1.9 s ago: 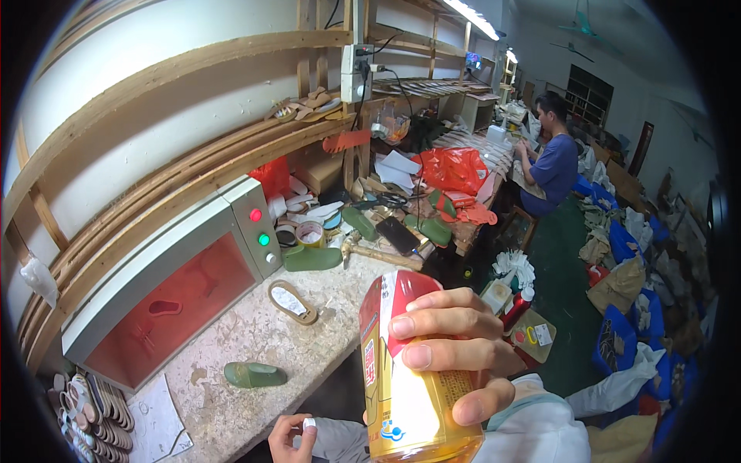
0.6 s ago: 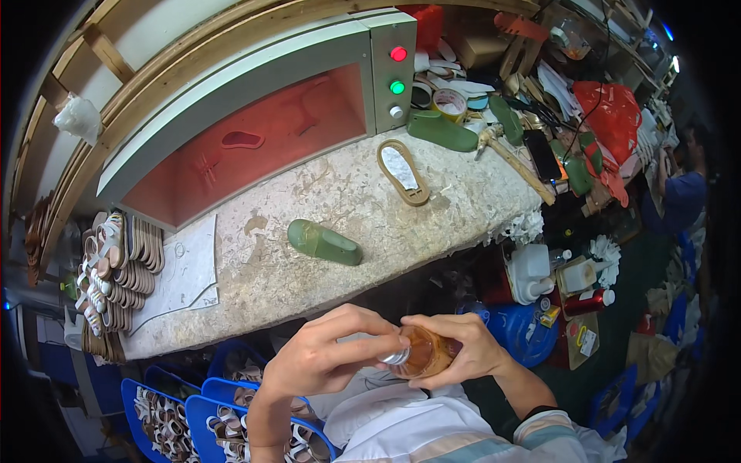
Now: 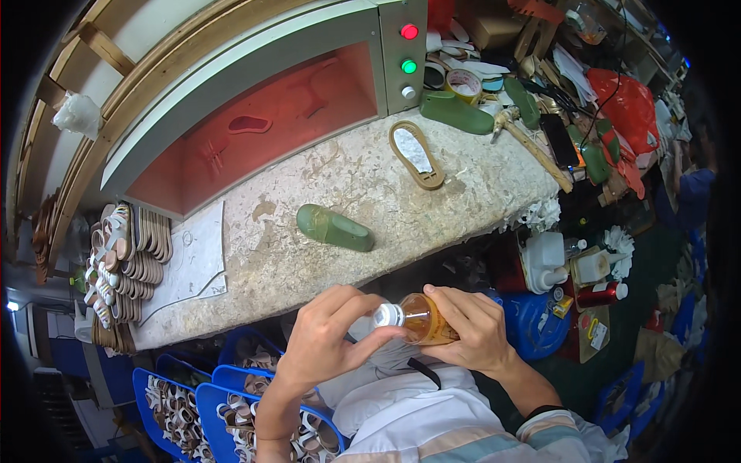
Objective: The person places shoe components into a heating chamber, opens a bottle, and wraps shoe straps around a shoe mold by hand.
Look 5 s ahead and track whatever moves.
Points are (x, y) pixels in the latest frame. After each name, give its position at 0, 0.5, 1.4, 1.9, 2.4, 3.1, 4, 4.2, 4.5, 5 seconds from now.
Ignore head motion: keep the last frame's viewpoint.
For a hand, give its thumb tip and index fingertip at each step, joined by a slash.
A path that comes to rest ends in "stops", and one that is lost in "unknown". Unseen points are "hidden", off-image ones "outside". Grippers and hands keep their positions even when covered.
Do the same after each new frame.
plastic iced tea bottle: (426, 319) (424, 317) (484, 385) (631, 136) (602, 116) (596, 109) stops
white bottle cap: (388, 317) (384, 314) (624, 150) (653, 118) (621, 98) (614, 89) stops
green plastic shoe last: (335, 228) (335, 228) (335, 228) (335, 228) (335, 228) (335, 228) (327, 227) (326, 227) (385, 195) (365, 283)
beige insole: (249, 125) (249, 125) (249, 125) (249, 125) (249, 125) (249, 125) (243, 128) (242, 128) (282, 127) (337, 281)
left hand: (395, 337)/(385, 302) (391, 326)/(367, 315) (470, 377)/(487, 400) (377, 344)/(381, 320) (391, 258)/(402, 239) (418, 109)/(412, 104) (271, 135)/(279, 121) (273, 131)/(281, 120) (292, 168)/(295, 135) (335, 334)/(307, 299)
right hand: (427, 341)/(429, 286) (425, 336)/(429, 288) (472, 407)/(434, 370) (624, 132)/(637, 127) (600, 114)/(610, 109) (625, 193)/(622, 189) (346, 249)/(340, 207) (344, 248)/(342, 208) (401, 212)/(372, 200) (375, 312)/(371, 277)

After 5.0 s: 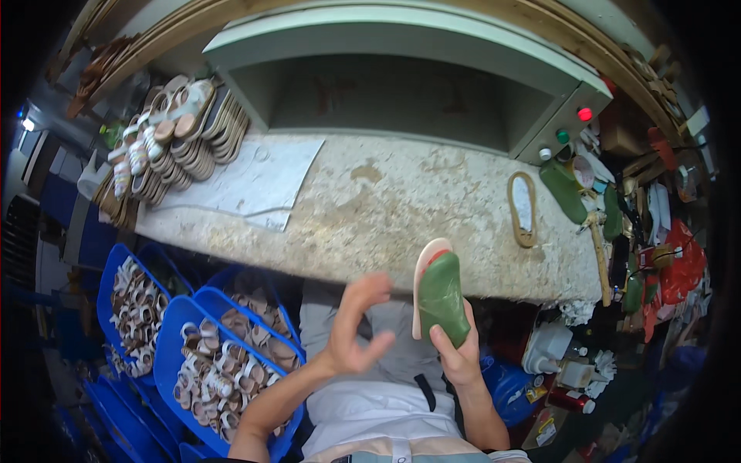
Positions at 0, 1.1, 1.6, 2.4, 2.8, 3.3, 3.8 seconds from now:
green plastic shoe last: (442, 297) (373, 366) (371, 376) (374, 375) (377, 378) (376, 371) (373, 379)
beige insole: (421, 284) (359, 347) (360, 357) hidden hidden hidden (365, 353)
white sandal upper with multicolored straps: (332, 93) (332, 93) (332, 93) (332, 93) (332, 93) (340, 91) (353, 324)
left hand: (393, 331)/(391, 287) (378, 353)/(378, 327) (375, 364)/(376, 342) (376, 367)/(379, 347) (384, 367)/(389, 349) (382, 362)/(389, 346) (380, 368)/(387, 346)
right hand: (436, 328)/(442, 293) (380, 397)/(397, 351) (377, 410)/(389, 366) (377, 407)/(393, 366) (371, 158)/(366, 143) (362, 94)/(356, 83) (397, 304)/(392, 290)

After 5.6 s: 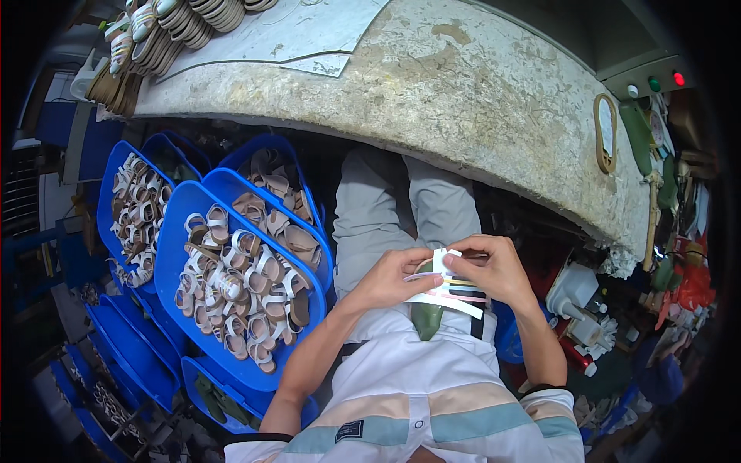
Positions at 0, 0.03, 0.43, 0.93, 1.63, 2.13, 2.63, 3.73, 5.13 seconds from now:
white sandal upper with multicolored straps: (446, 285) (446, 285) (448, 287) (450, 289) (451, 296) (453, 301) (442, 286) (438, 283) (423, 276)
left hand: (439, 281)/(444, 260) (440, 281)/(444, 260) (441, 286)/(446, 264) (443, 290)/(444, 269) (442, 297)/(437, 270) (439, 300)/(435, 276) (428, 292)/(430, 266) (419, 287)/(425, 285) (412, 287)/(411, 260)
right hand: (450, 262)/(450, 254) (450, 261)/(450, 253) (449, 262)/(448, 256) (450, 268)/(449, 262) (453, 273)/(450, 270) (457, 287)/(449, 273) (442, 303)/(448, 265) (448, 296)/(454, 257) (444, 298)/(441, 281)

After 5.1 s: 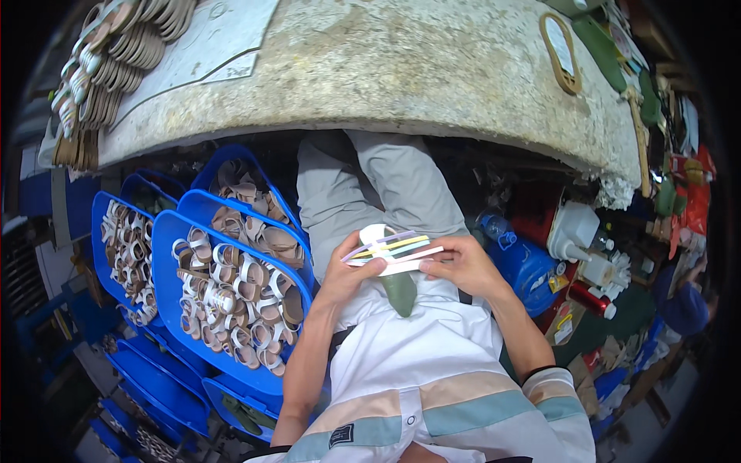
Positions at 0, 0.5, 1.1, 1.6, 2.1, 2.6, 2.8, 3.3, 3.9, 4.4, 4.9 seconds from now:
green plastic shoe last: (396, 278) (384, 280) (391, 278) (414, 275) (421, 275) (421, 276) (418, 276) (416, 278) (414, 277) (422, 275) (426, 275)
white sandal upper with multicolored straps: (389, 249) (369, 253) (376, 257) (421, 250) (434, 248) (432, 248) (429, 248) (425, 252) (425, 251) (436, 248) (440, 243)
left hand: (385, 262)/(381, 234) (361, 262)/(365, 234) (370, 267)/(373, 237) (417, 266)/(409, 231) (398, 258)/(403, 253) (394, 251)/(407, 246) (392, 252)/(403, 241) (392, 263)/(387, 251) (391, 253)/(382, 233) (393, 259)/(394, 249) (405, 248)/(410, 244)
right hand: (422, 266)/(416, 249) (404, 258)/(399, 256) (408, 266)/(404, 261) (454, 260)/(448, 209) (434, 266)/(431, 223) (432, 266)/(428, 227) (430, 268)/(425, 227) (427, 269)/(422, 232) (424, 269)/(418, 232) (434, 264)/(435, 222) (438, 258)/(440, 218)

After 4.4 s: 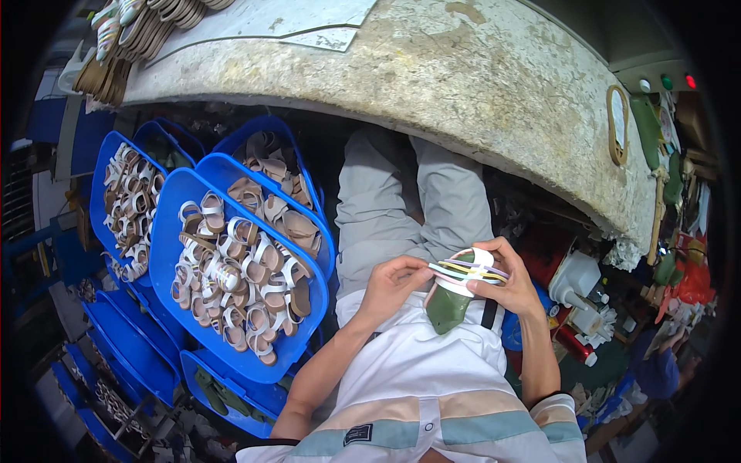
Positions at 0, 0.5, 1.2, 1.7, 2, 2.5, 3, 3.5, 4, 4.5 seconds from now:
left hand: (426, 275)/(428, 265) (438, 266)/(443, 263) (440, 278)/(450, 266) (443, 260)/(450, 258) (445, 260)/(454, 260) (446, 265)/(453, 254) (451, 248)/(451, 238) (453, 253)/(458, 253) (456, 246)/(459, 251) (456, 252)/(459, 260)
right hand: (468, 288)/(476, 250) (472, 283)/(480, 246) (473, 286)/(482, 249) (471, 286)/(481, 250) (471, 287)/(480, 250) (471, 276)/(477, 249) (474, 268)/(476, 248) (475, 271)/(476, 251) stops

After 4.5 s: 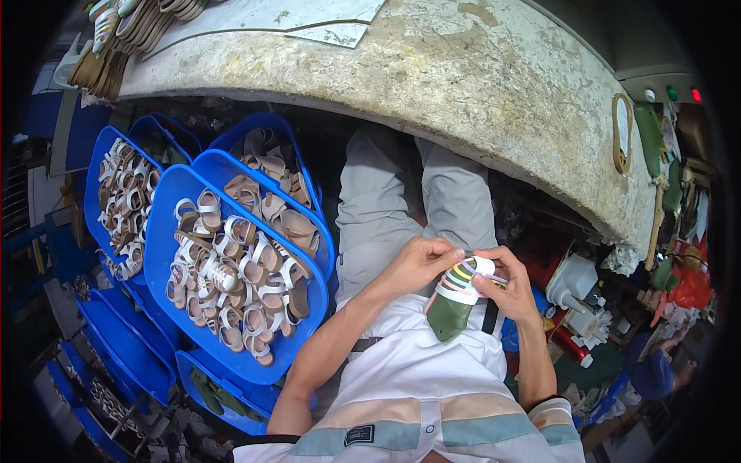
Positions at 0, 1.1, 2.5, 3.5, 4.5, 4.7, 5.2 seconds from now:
green plastic shoe last: (454, 303) (447, 303) (439, 303) (436, 302) (436, 303) (437, 303) (426, 302)
white sandal upper with multicolored straps: (469, 279) (453, 282) (442, 282) (439, 282) (434, 284) (434, 284) (426, 279)
left hand: (459, 255)/(462, 263) (451, 251)/(462, 264) (438, 252)/(444, 269) (429, 247)/(442, 267) (424, 253)/(434, 273) (428, 251)/(435, 271) (409, 245)/(424, 266)
right hand: (474, 279)/(476, 254) (480, 273)/(475, 269) (470, 275)/(463, 274) (482, 276)/(470, 273) (455, 279)/(450, 275) (452, 281)/(447, 278) (460, 286)/(455, 271)

